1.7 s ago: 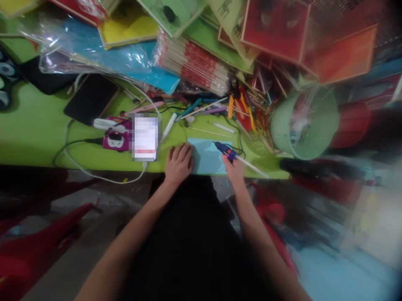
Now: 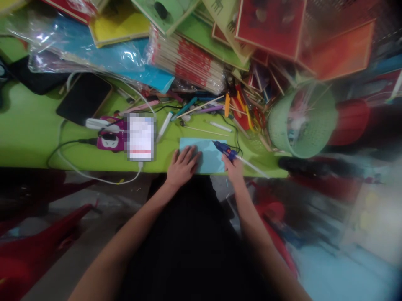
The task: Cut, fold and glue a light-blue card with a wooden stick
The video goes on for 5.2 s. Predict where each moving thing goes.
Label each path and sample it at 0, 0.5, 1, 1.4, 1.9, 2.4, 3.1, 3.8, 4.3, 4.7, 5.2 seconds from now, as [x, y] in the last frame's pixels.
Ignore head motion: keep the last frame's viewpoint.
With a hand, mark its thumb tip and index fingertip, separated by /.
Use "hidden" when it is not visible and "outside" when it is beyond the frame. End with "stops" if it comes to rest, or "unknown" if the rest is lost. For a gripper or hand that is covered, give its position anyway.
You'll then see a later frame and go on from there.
blue hot glue gun: [225, 150] [226, 149] [226, 149] [224, 150] [228, 150] [229, 150] [236, 150] [239, 151] [237, 151] stops
right hand: [222, 155]/[223, 161] [222, 154]/[224, 160] [223, 155]/[223, 159] [221, 154]/[222, 159] [225, 155]/[225, 159] [225, 155]/[226, 162] [233, 155]/[234, 164] [235, 153]/[235, 164] [233, 154]/[234, 164] [231, 154]/[232, 164] [229, 154]/[231, 165]

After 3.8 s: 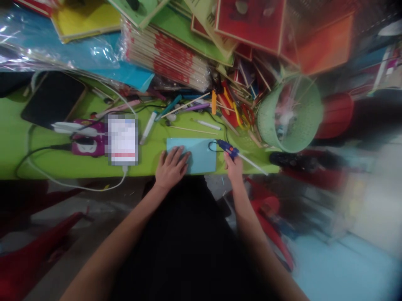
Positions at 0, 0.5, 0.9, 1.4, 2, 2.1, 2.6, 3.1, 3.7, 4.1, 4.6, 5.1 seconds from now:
blue hot glue gun: [229, 149] [227, 149] [225, 149] [223, 149] [222, 149] [222, 149] [227, 149] [223, 150] [223, 149] [223, 150] [246, 151] [251, 148]
right hand: [224, 152]/[225, 162] [223, 152]/[224, 162] [221, 153]/[223, 163] [219, 153]/[221, 163] [217, 153]/[219, 163] [218, 153]/[220, 163] [222, 153]/[224, 164] [219, 154]/[222, 164] [218, 153]/[220, 163] [220, 153]/[222, 163] [247, 152]/[240, 156] [249, 151]/[249, 158]

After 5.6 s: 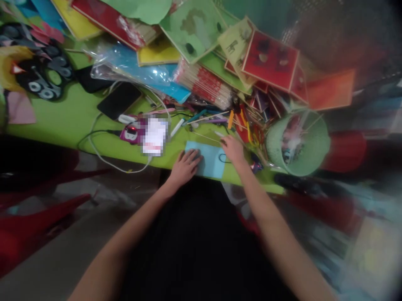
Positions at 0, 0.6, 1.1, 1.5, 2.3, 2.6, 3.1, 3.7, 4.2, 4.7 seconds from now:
thin wooden stick: [208, 138] [206, 138] [203, 145] [203, 145] [202, 145] [202, 144] [206, 145] stops
left hand: [196, 166]/[202, 157] [189, 160]/[191, 150] unknown
right hand: [222, 142]/[219, 141] [220, 144]/[219, 145] [217, 151]/[216, 151] [217, 151]/[215, 151] [217, 149]/[213, 149] [217, 149]/[213, 148] [233, 154]/[228, 152] [225, 159]/[222, 151] stops

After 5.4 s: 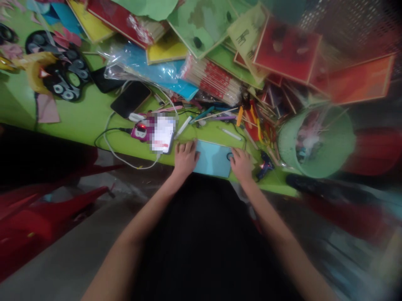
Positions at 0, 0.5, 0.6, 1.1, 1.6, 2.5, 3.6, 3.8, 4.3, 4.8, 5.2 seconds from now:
left hand: [198, 152]/[196, 140] [197, 153]/[196, 140] [197, 153]/[195, 140] [196, 152]/[194, 140] [196, 153]/[194, 140] [201, 163]/[204, 149] [199, 151]/[200, 140] [198, 152]/[198, 139] [195, 155]/[194, 143] [196, 155]/[195, 143] [198, 151]/[198, 139]
right hand: [231, 157]/[230, 148] [232, 157]/[232, 147] [233, 157]/[232, 147] [231, 158]/[230, 148] [235, 160]/[235, 151] [246, 166]/[245, 165] [228, 155]/[228, 144] [228, 155]/[228, 145] [203, 150]/[200, 139] [203, 151]/[200, 139] [230, 154]/[231, 144]

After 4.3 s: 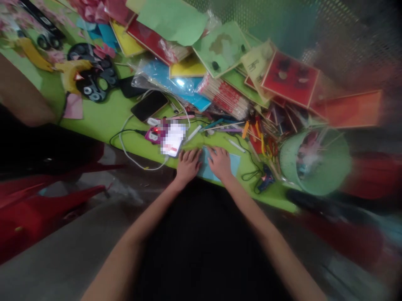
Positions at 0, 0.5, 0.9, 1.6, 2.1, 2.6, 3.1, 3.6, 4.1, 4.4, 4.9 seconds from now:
right hand: [208, 158]/[207, 147] [209, 158]/[207, 147] [234, 164]/[235, 155] [234, 166]/[235, 156] [227, 164]/[228, 153] [221, 162]/[221, 151] [222, 163]/[222, 152] [239, 167]/[240, 157] [236, 168]/[238, 158] [227, 162]/[227, 152] [208, 158]/[206, 147]

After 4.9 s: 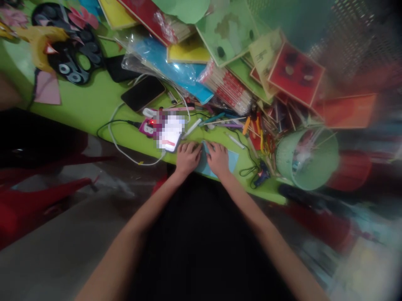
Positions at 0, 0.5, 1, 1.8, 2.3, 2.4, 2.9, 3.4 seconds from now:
right hand: [207, 153]/[205, 141] [206, 153]/[204, 141] [223, 160]/[224, 149] [234, 162]/[236, 151] [231, 161]/[234, 150] [231, 160]/[233, 149] [228, 160]/[230, 149] [207, 153]/[206, 141]

